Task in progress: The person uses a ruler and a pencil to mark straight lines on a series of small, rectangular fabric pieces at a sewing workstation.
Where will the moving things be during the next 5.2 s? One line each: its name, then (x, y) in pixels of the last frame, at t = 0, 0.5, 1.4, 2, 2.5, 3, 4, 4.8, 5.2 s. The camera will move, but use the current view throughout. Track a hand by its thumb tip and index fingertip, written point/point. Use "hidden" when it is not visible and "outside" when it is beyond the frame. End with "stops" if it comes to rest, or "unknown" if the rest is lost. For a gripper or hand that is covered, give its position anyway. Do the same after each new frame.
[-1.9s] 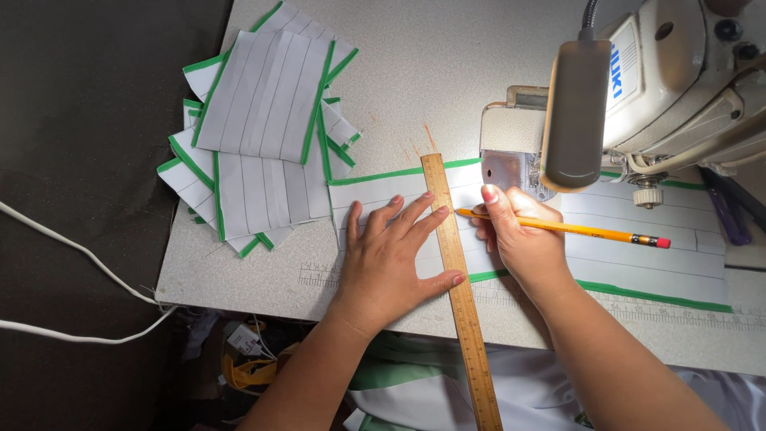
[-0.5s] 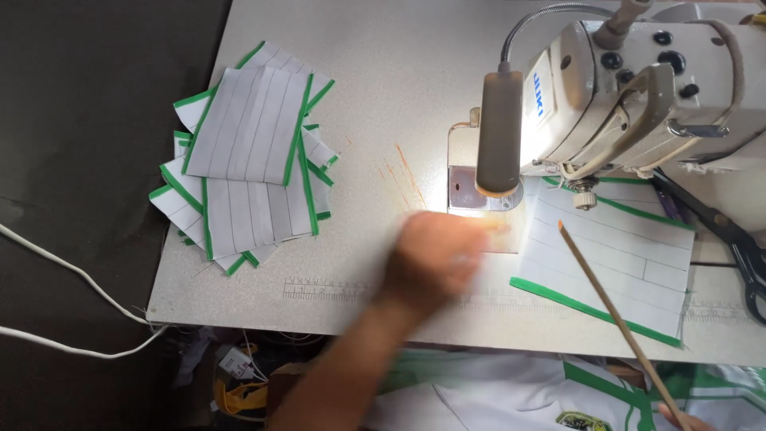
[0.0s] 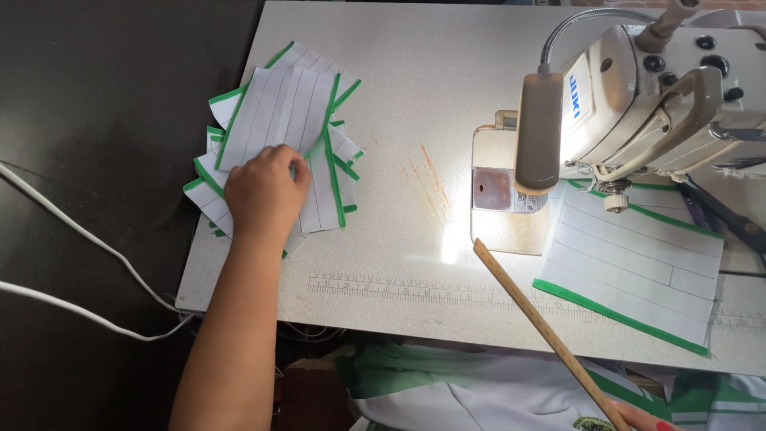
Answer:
wooden ruler: hidden (534, 296) (436, 304) (440, 305) (439, 303) (453, 292) (424, 300) stops
yellow pencil with red eraser: hidden (596, 376) (538, 362) (532, 396) (528, 415) (513, 369) (478, 261) (461, 279) (458, 278)
striped white fabric piece with green edges and green back: (278, 120) (428, 285) (432, 256) (439, 256) (438, 257) (424, 249) stops
left hand: (299, 164)/(295, 162) (459, 290)/(446, 248) (423, 266)/(408, 217) (430, 270)/(407, 218) (429, 272)/(408, 218) (422, 259)/(407, 212) (421, 287)/(394, 212) stops

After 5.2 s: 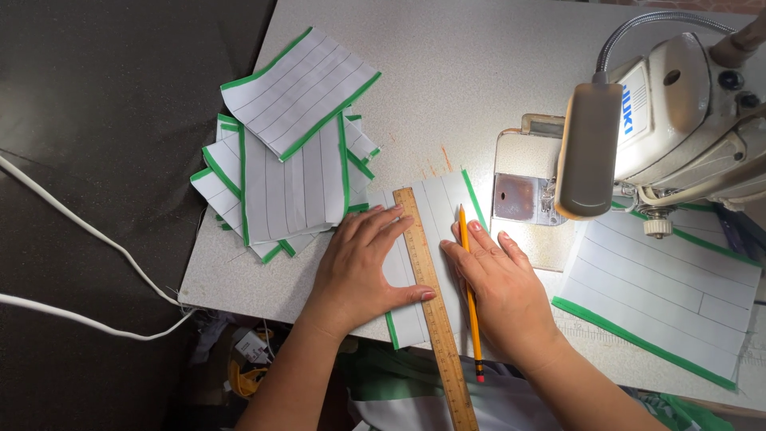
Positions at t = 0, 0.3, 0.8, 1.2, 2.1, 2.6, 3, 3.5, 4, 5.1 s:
wooden ruler: (436, 312) (441, 312) (440, 313) (440, 311) (439, 312) (438, 315) (438, 315) (438, 316) (440, 316) (490, 307)
yellow pencil with red eraser: (470, 293) (471, 293) (470, 294) (470, 293) (471, 294) (564, 315) (560, 306) (556, 306) (556, 308) (527, 373)
left hand: (432, 296)/(409, 219) (436, 295)/(410, 223) (435, 294)/(411, 219) (434, 291)/(410, 217) (433, 293)/(409, 218) (433, 304)/(406, 219) (433, 301)/(408, 217) (434, 306)/(407, 218) (435, 305)/(408, 218) (436, 261)/(424, 253)
right hand: (467, 275)/(448, 247) (462, 276)/(449, 246) (463, 275)/(449, 247) (463, 275)/(449, 247) (461, 273)/(447, 248) (477, 257)/(481, 270) (474, 271)/(498, 308) (471, 271)/(496, 307) (473, 272)/(502, 307) (516, 416)/(520, 341)

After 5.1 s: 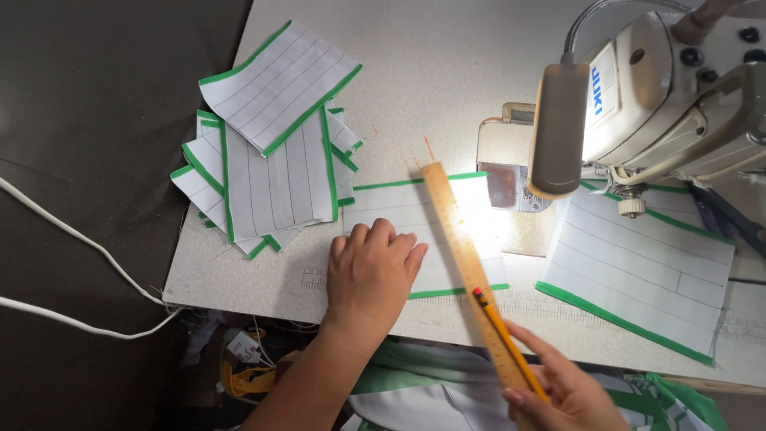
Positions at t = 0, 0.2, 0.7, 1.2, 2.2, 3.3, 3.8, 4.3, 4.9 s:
wooden ruler: (478, 291) (455, 302) (454, 302) (446, 308) (443, 307) stops
yellow pencil with red eraser: (515, 353) (486, 361) (584, 339) (490, 305) (484, 305) (535, 244) (528, 248) (531, 245) (538, 237)
striped white fabric piece with green edges and green back: (421, 237) (421, 241) (421, 240) (411, 240) (404, 239) stops
left hand: (422, 247)/(410, 239) (439, 249)/(427, 217) (449, 266)/(432, 214) (444, 277)/(431, 219) (445, 280)/(430, 220) stops
right hand: (505, 395)/(508, 323) (481, 393)/(478, 329) (551, 318)/(540, 305) (470, 287)/(464, 268) (465, 287)/(460, 270) (464, 200)/(461, 233) (458, 203)/(459, 238) stops

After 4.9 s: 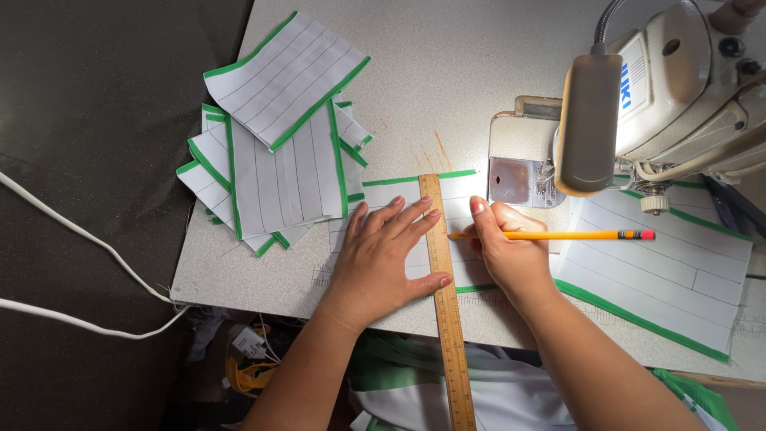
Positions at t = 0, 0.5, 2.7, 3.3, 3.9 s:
wooden ruler: (448, 304) (447, 304) (496, 290) (499, 273) (487, 273)
yellow pencil with red eraser: (552, 236) (548, 236) hidden (531, 356) (504, 353)
striped white fabric piece with green edges and green back: (409, 236) (409, 234) hidden (725, 242) (725, 242)
striped white fabric piece with green edges: (286, 80) (286, 80) (297, 76) (396, 163) (466, 251)
left hand: (450, 280)/(436, 216) (451, 280)/(436, 215) (301, 137)/(295, 109) (404, 221)/(406, 192) (455, 248)/(444, 198)

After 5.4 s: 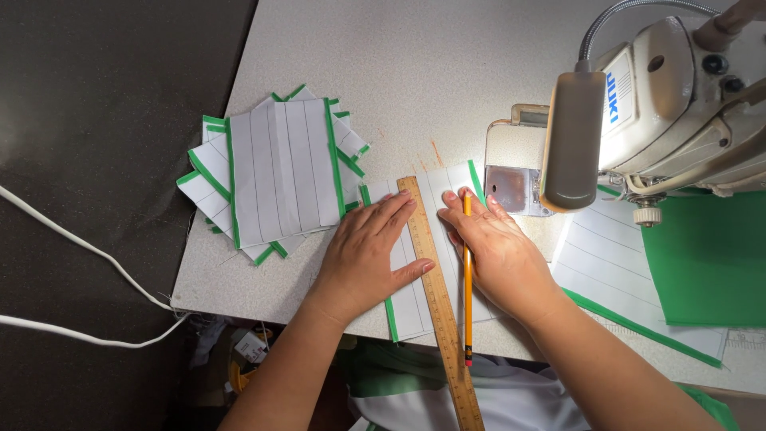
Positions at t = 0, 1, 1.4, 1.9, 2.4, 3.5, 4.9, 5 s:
yellow pencil with red eraser: (468, 279) (469, 279) (576, 251) (554, 263) (572, 259) (573, 316) (503, 306) (511, 300)
left hand: (430, 265)/(413, 204) (430, 264)/(413, 203) (434, 281)/(411, 204) (433, 281)/(412, 204) (434, 290)/(412, 203) (439, 288)/(413, 201) (447, 297)/(422, 234) (451, 299)/(429, 234)
right hand: (449, 236)/(441, 213) (449, 236)/(443, 218) (490, 216)/(462, 215) (468, 228)/(469, 252) (475, 229)/(483, 266) (509, 315)/(482, 298) (462, 270)/(462, 237) (464, 269)/(469, 232)

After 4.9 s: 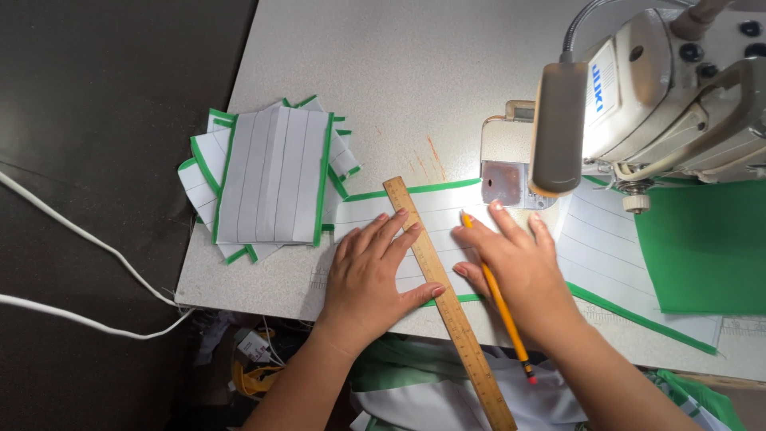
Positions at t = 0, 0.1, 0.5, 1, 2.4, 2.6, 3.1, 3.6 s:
yellow pencil with red eraser: (498, 297) (506, 291) (501, 297) (501, 297) (540, 245) (544, 240) (542, 234) (552, 233)
left hand: (443, 288)/(418, 228) (446, 291)/(424, 228) (451, 296)/(439, 230) (457, 301)/(438, 231) stops
right hand: (457, 262)/(457, 231) (460, 262)/(464, 225) (467, 263)/(464, 228) (467, 263)/(464, 228) (471, 201)/(457, 233) (479, 202)/(459, 233) (472, 204)/(457, 241) (480, 201)/(462, 236)

